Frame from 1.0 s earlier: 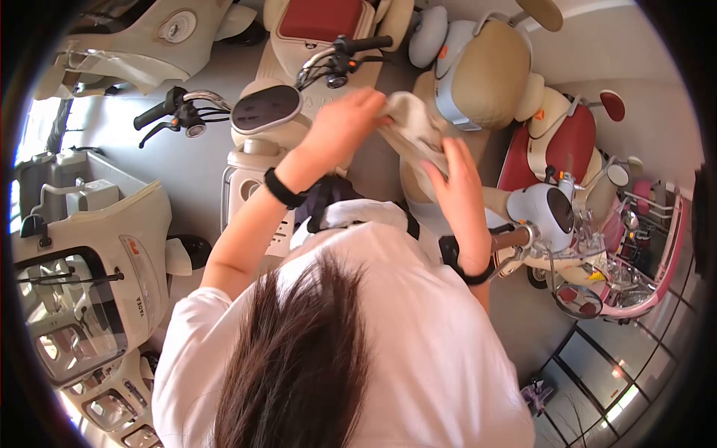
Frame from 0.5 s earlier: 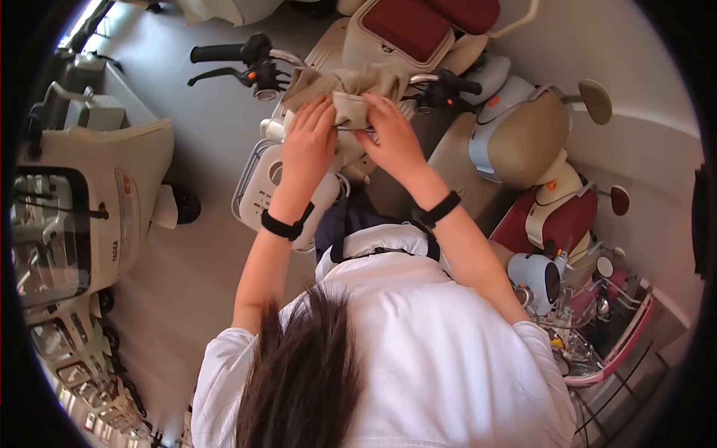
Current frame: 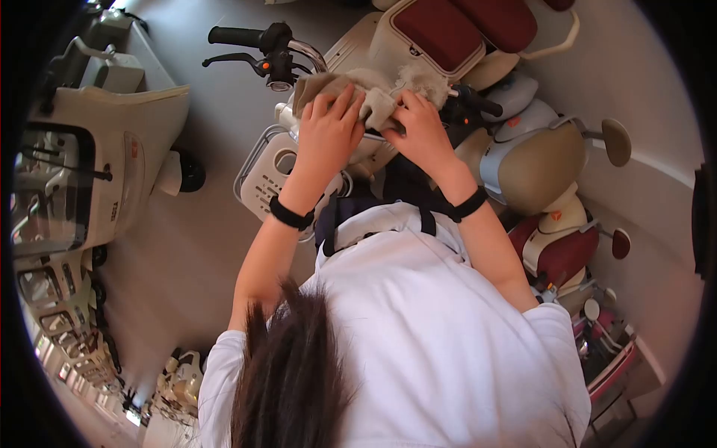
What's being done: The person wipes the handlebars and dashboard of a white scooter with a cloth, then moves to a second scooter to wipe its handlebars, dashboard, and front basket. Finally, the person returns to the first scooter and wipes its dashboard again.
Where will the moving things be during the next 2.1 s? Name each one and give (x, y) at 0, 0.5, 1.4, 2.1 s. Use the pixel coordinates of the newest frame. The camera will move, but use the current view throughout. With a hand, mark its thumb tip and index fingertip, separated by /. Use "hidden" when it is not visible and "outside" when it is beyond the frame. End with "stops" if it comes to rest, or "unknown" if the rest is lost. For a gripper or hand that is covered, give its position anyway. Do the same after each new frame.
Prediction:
beige cleaning cloth: (374, 96) (382, 93) (485, 90) (478, 86)
left hand: (354, 118)/(358, 91) (365, 106)/(366, 81) (472, 98)/(469, 85) (464, 103)/(460, 93)
right hand: (389, 131)/(386, 115) (407, 109)/(393, 96) (500, 103)/(495, 87) (498, 102)/(491, 84)

